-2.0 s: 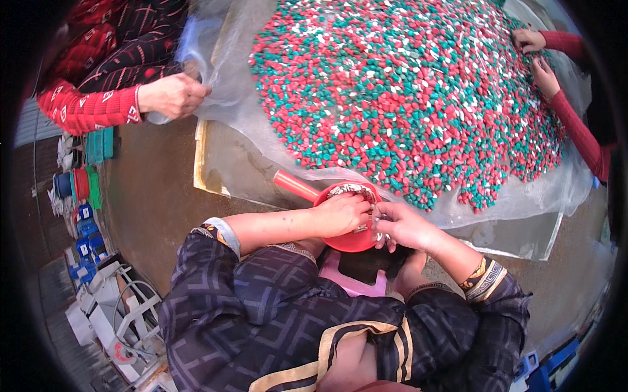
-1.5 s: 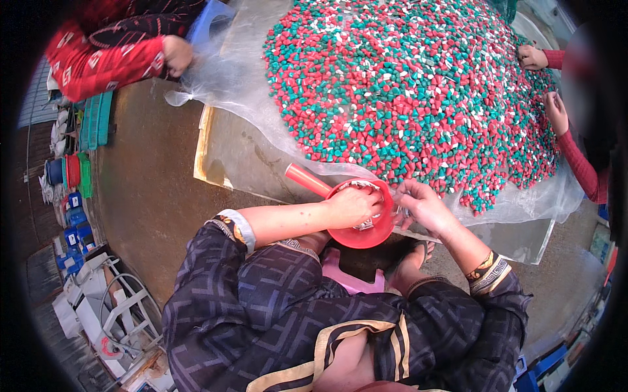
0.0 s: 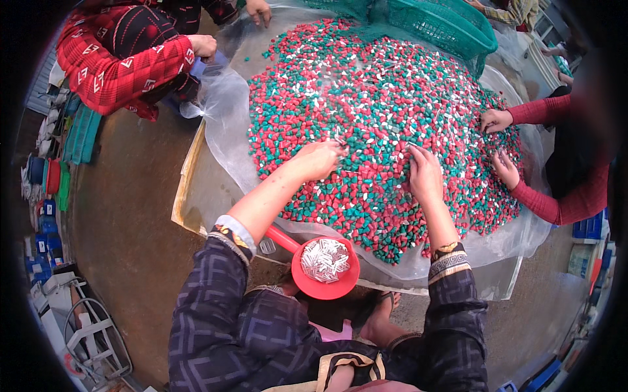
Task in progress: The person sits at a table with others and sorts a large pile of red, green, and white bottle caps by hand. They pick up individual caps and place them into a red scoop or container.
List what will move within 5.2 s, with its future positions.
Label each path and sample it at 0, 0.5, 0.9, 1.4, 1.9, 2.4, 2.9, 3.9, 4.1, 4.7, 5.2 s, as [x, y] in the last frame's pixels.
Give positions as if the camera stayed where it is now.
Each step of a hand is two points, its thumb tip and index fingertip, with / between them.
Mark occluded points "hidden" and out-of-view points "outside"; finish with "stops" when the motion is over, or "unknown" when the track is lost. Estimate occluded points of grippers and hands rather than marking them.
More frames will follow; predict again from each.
bunch of small silver metal pieces: hidden [336, 139] [332, 145] [303, 147] [314, 150] [326, 153] [336, 171] [328, 162] [326, 160] [325, 257] hidden
bunch of small silver metal pieces: hidden hidden hidden [431, 169] [409, 170] [386, 172] [363, 174] [352, 175] [350, 176] [335, 266] hidden
left hand: [330, 170]/[333, 164] [331, 149]/[331, 140] [328, 159]/[329, 150] [307, 139]/[314, 137] [335, 149]/[329, 146] [334, 159]/[329, 160] [333, 173]/[332, 167] [334, 172]/[332, 169] [319, 156]/[322, 158] [319, 260]/[324, 253] [286, 141]/[295, 128]
right hand: [412, 159]/[412, 150] [416, 150]/[418, 142] [414, 149]/[419, 146] [432, 169]/[433, 160] [352, 176]/[353, 171] [350, 171]/[354, 175] [360, 164]/[360, 166] [348, 181]/[350, 182] [353, 179]/[355, 175] [334, 271]/[331, 258] [344, 233]/[337, 222]

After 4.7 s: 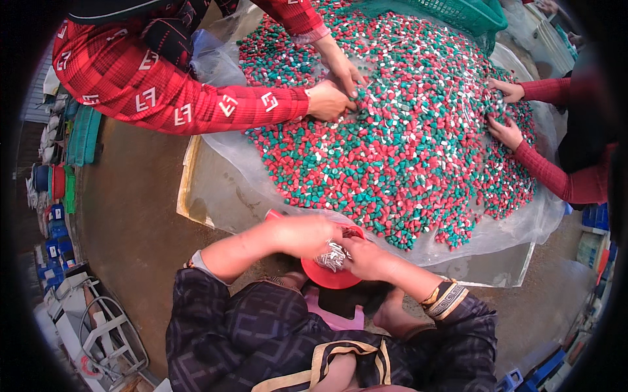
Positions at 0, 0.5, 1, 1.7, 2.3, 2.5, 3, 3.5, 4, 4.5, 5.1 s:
bunch of small silver metal pieces: hidden hidden hidden hidden hidden hidden hidden [326, 168] [393, 154] [394, 153] [390, 148]
left hand: [329, 249]/[334, 241] [290, 123]/[299, 109] [299, 158]/[302, 152] [286, 156]/[288, 148] [333, 193]/[350, 180] [309, 173]/[318, 165] [325, 165]/[336, 160] [313, 160]/[314, 154] [345, 173]/[354, 160] [333, 166]/[334, 152] [333, 161]/[331, 153]
right hand: [345, 260]/[342, 245] [355, 220]/[347, 208] [379, 184]/[380, 175] [370, 160]/[372, 150] [369, 169]/[368, 151] [370, 170]/[370, 155] [355, 180]/[360, 173] [328, 171]/[329, 166] [396, 149]/[396, 151] [394, 161]/[391, 148] [372, 164]/[374, 160]

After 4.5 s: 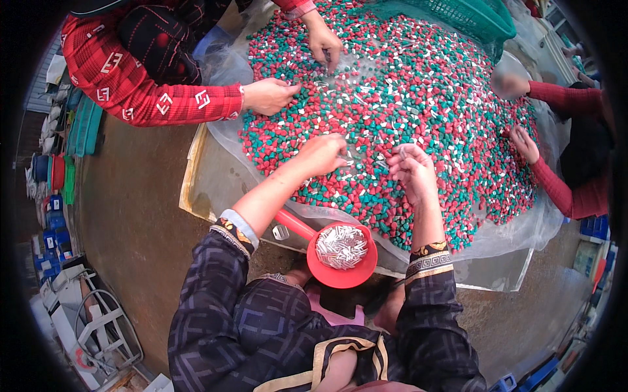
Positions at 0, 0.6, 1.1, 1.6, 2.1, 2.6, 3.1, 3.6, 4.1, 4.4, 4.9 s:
red plastic scoop: [341, 255] [341, 255] [341, 255] [341, 255] [341, 255] [341, 255] [341, 255] [341, 255] [341, 255] [341, 244] [370, 265]
bunch of small silver metal pieces: [402, 155] [398, 151] [395, 147] [410, 145] [425, 143] [360, 153] [369, 157] [364, 190] [357, 225] hidden hidden
left hand: [340, 165]/[342, 152] [340, 161]/[338, 152] [367, 143]/[370, 138] [350, 127]/[349, 135] [366, 135]/[386, 132] [351, 151]/[349, 146] [354, 152]/[355, 148] [348, 151]/[347, 149] [329, 239]/[344, 226] [316, 236]/[317, 216] [336, 229]/[341, 210]
right hand: [402, 163]/[399, 150] [379, 165]/[381, 162] [400, 148]/[397, 149] [381, 159]/[388, 163] [428, 127]/[429, 141] [364, 161]/[366, 160] [371, 164]/[373, 161] [367, 215]/[368, 222] [360, 228]/[359, 222] [403, 238]/[405, 226] [433, 267]/[439, 251]

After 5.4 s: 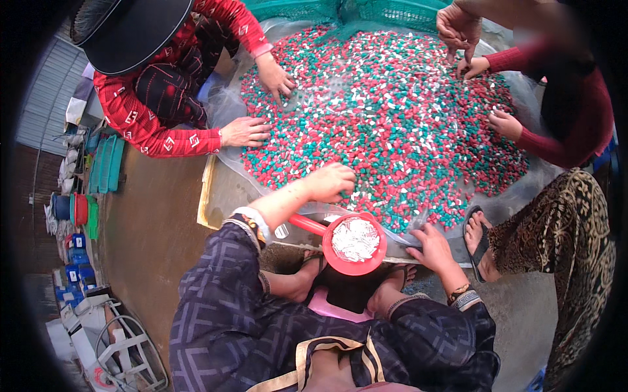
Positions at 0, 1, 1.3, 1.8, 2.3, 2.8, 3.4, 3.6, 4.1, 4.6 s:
bunch of small silver metal pieces: hidden hidden [329, 165] [323, 163] [318, 162] [313, 162] [335, 189] [343, 199] [365, 227] hidden
left hand: [339, 197]/[348, 193] [338, 160]/[336, 156] [332, 163]/[334, 157] [329, 159]/[331, 160] [323, 181]/[320, 180] [321, 173]/[321, 170] [314, 188]/[311, 186] [313, 187]/[312, 185] [357, 237]/[371, 230] [333, 174]/[340, 168]
right hand: [411, 252]/[413, 233] [405, 211]/[409, 201] [404, 212]/[407, 203] [421, 218]/[424, 212] [418, 219]/[420, 212] [407, 216]/[405, 192] [419, 213]/[423, 192] [419, 213]/[427, 191] [416, 214]/[423, 200] [420, 207]/[424, 202]

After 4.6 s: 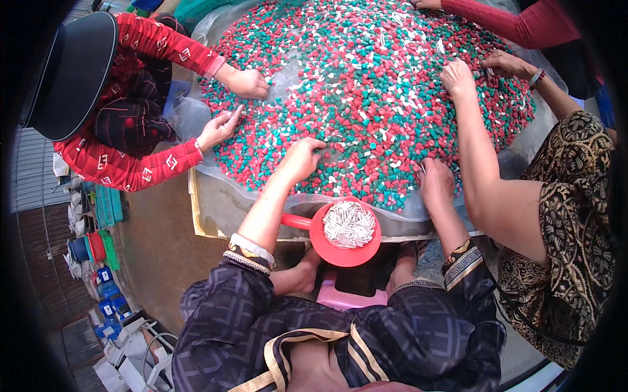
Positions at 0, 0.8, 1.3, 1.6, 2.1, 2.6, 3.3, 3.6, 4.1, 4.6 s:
bunch of small silver metal pieces: [423, 168] [442, 179] [382, 157] hidden hidden hidden hidden [405, 154] [409, 160] [389, 142]
bunch of small silver metal pieces: hidden [351, 163] [342, 152] [336, 146] [336, 151] hidden hidden hidden [326, 146] [341, 136]
left hand: [318, 154]/[324, 146] [346, 168]/[347, 162] [350, 163]/[348, 160] [336, 147]/[336, 141] [344, 158]/[339, 152] [335, 140]/[333, 134] [330, 141]/[326, 129] [324, 149]/[323, 141] [331, 139]/[329, 135] [345, 141]/[343, 139]
right hand: [421, 173]/[425, 167] [443, 166]/[442, 166] [390, 170]/[391, 161] [397, 166]/[400, 159] [394, 172]/[396, 166] [394, 173]/[393, 173] [396, 170]/[397, 171] [407, 158]/[405, 162] [415, 161]/[409, 160] [395, 141]/[388, 141]

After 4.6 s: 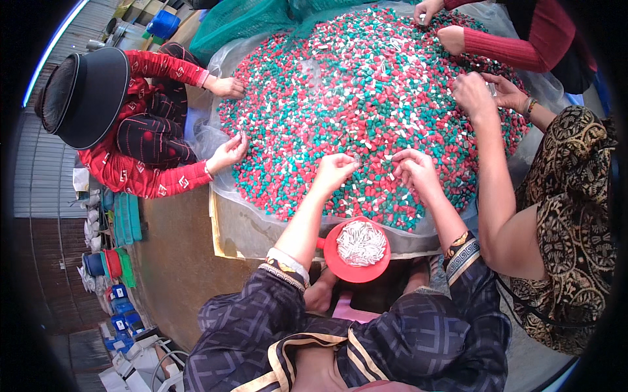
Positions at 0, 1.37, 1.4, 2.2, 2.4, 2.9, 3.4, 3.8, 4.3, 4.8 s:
bunch of small silver metal pieces: [353, 161] hidden hidden [344, 163] [352, 147] [342, 154] [329, 163] [335, 164] [341, 165] [348, 166]
left hand: [357, 165]/[355, 164] [337, 182]/[345, 169] [335, 181]/[342, 167] [342, 166]/[348, 158] [363, 156]/[360, 158] [350, 145]/[341, 142] [329, 147]/[333, 149] [397, 174]/[400, 162] [341, 165]/[341, 160] [358, 170]/[357, 167]
right hand: [402, 162]/[396, 163] [409, 171]/[408, 162] [409, 170]/[408, 162] [407, 162]/[409, 160] [409, 158]/[408, 159] [409, 158]/[409, 155] [410, 162]/[413, 164] [423, 148]/[424, 156] [403, 154]/[403, 151] [404, 156]/[404, 154]

